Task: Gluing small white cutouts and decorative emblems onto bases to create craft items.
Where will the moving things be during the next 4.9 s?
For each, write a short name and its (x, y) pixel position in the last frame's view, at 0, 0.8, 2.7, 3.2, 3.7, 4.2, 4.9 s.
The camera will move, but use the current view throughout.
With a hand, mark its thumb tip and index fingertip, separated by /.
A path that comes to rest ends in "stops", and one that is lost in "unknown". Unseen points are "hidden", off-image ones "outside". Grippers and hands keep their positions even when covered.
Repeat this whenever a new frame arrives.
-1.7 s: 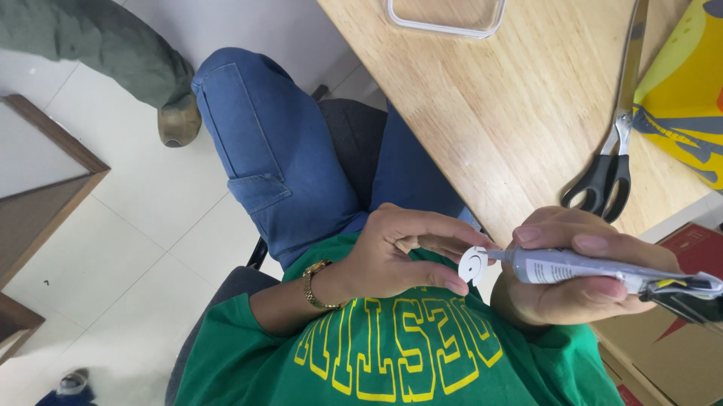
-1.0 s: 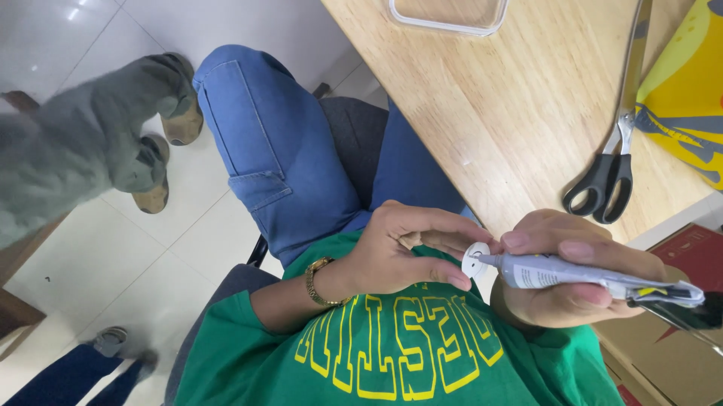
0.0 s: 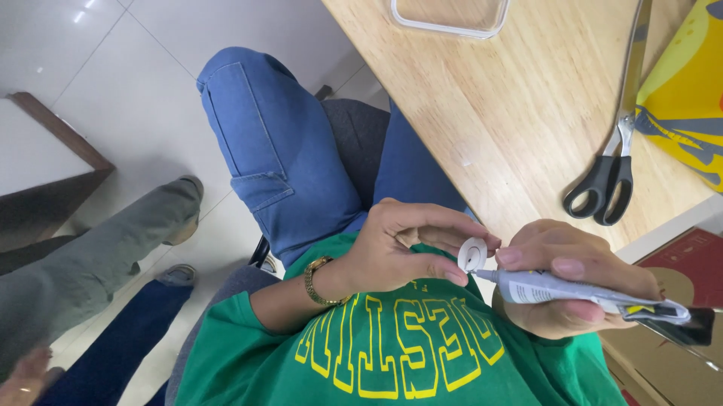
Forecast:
glue tube with binder clip: (582, 293) (595, 286) (543, 216) (539, 197) (541, 176) stops
round gold @ emblem: (472, 255) (470, 258) hidden (407, 162) (464, 212) (474, 199) (484, 188)
right hand: (592, 316)/(581, 269) (612, 304)/(592, 260) (554, 215)/(560, 210) (557, 199)/(568, 192) (465, 224)/(477, 212) (469, 229)/(472, 219) (478, 201)/(489, 198)

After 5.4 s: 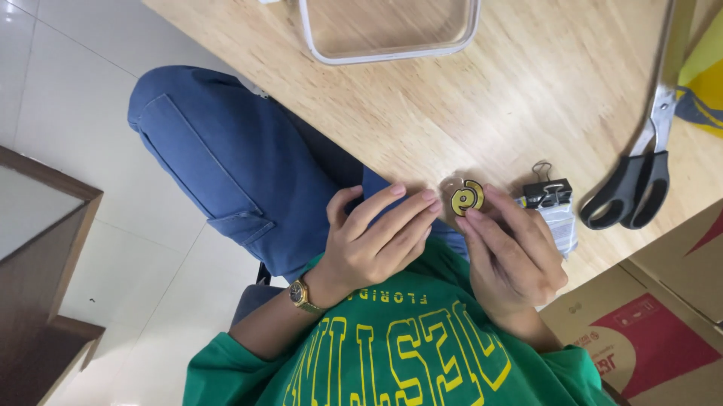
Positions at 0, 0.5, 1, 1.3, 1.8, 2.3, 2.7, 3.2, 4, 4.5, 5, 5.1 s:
round gold @ emblem: (467, 197) (459, 190) (458, 190) (439, 203) (425, 223) (418, 238) (414, 242) (422, 256) (430, 264) (433, 277) stops
left hand: (433, 227)/(443, 203) (423, 211)/(449, 200) (422, 219)/(444, 206) (420, 221)/(422, 211) (417, 223)/(421, 219) (408, 224)/(416, 211) (409, 233)/(410, 219) (411, 256)/(409, 240) (415, 269)/(415, 251) (419, 283)/(412, 242) (421, 283)/(418, 249) (421, 281)/(417, 249)
right hand: (458, 209)/(467, 209) (451, 201)/(456, 202) (451, 200)/(455, 200) (436, 210)/(440, 214) (421, 231)/(424, 234) (413, 244)/(417, 244) (415, 256)/(426, 248) (425, 265)/(426, 258) (436, 267)/(436, 264) (443, 279)/(440, 276) (444, 280)/(442, 281) (448, 284)/(442, 281)

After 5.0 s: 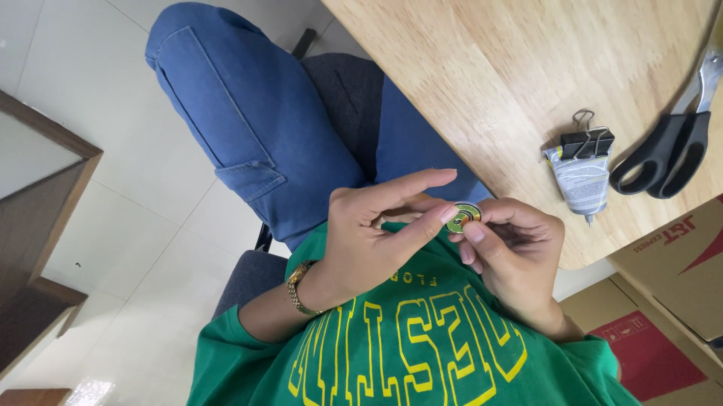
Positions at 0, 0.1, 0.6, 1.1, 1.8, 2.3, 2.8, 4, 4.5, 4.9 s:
round gold @ emblem: (462, 218) (462, 217) (466, 223) (468, 220) (466, 218) (461, 210) (455, 206) (444, 197) (470, 186) (459, 192)
left hand: (451, 213)/(453, 175) (451, 212)/(452, 176) (456, 218)/(457, 181) (452, 225)/(452, 194) (461, 230)/(459, 182) (456, 220)/(454, 164) (455, 219)/(453, 162) (403, 191)/outside unknown
right hand: (470, 224)/(465, 227) (474, 226)/(466, 227) (470, 236)/(455, 227) (452, 221)/(443, 217) (445, 210)/(437, 212) (441, 204)/(434, 200) (450, 204)/(446, 193) (450, 204)/(446, 206) (473, 194)/(469, 193) (463, 200)/(462, 199)

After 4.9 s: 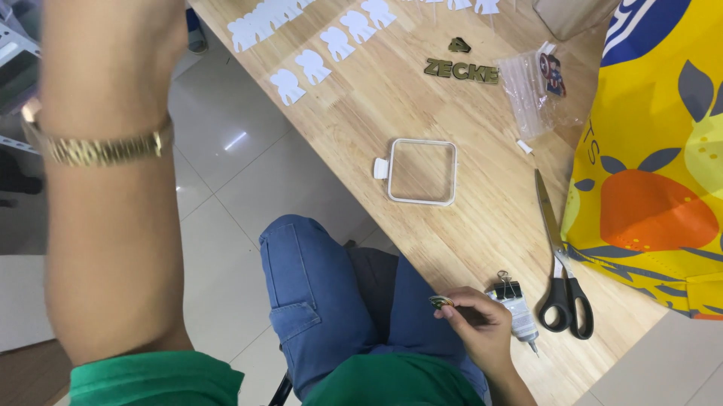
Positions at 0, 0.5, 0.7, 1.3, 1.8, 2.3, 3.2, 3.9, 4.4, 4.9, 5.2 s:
round gold @ emblem: (441, 301) (451, 297) (457, 271) (449, 263) (446, 274) (443, 278) (419, 272) (454, 294) (445, 286) stops
right hand: (444, 307)/(442, 305) (454, 304)/(453, 302) (458, 279)/(459, 278) (453, 268)/(448, 271) (453, 279)/(451, 271) (450, 273)/(451, 272) (470, 283)/(467, 273) (460, 286)/(458, 281) (449, 282)/(448, 284) (448, 285)/(450, 267) (448, 285)/(446, 282)

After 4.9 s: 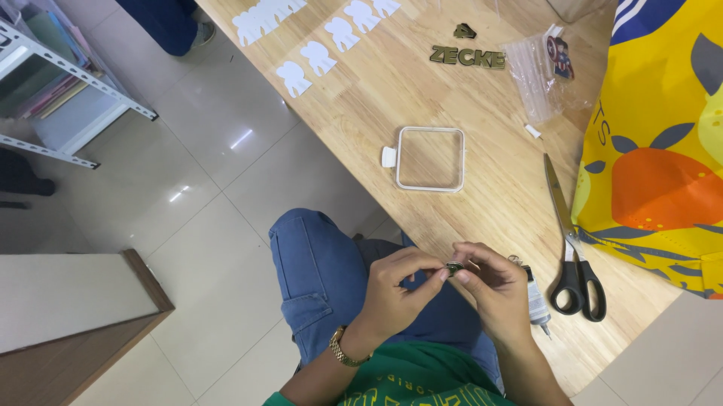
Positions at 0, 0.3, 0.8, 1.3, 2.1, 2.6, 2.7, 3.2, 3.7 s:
right hand: (455, 271)/(457, 253) (455, 271)/(453, 268) (460, 267)/(459, 262) (458, 271)/(461, 251) (458, 272)/(467, 256) (464, 270)/(465, 265) stops

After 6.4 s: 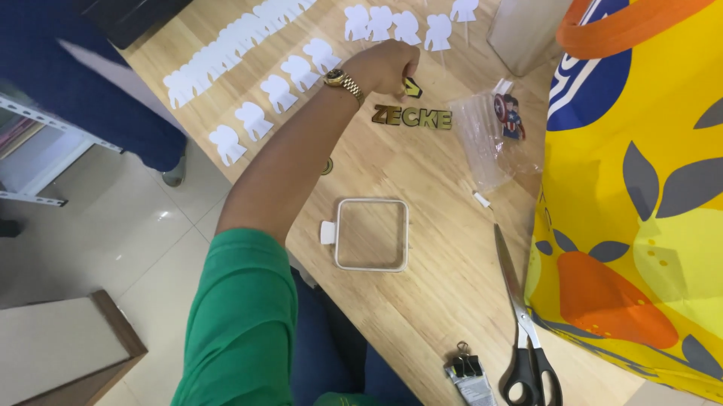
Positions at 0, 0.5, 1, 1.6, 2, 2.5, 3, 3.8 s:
gold number 4 cutout with white back: (411, 87) (409, 70) (366, 240) (390, 383) (365, 366) (325, 367) (368, 388) (346, 368)
black number 4 base: (413, 90) (412, 72) (383, 228) (404, 372) (411, 359) (406, 335) (392, 344) (392, 344)
left hand: (402, 101)/(406, 81) (406, 80)/(404, 64) (376, 231)/(371, 205) (398, 375)/(398, 357) (376, 357)/(375, 353) (340, 351)/(347, 344) (365, 380)/(369, 374) (365, 375)/(361, 341)

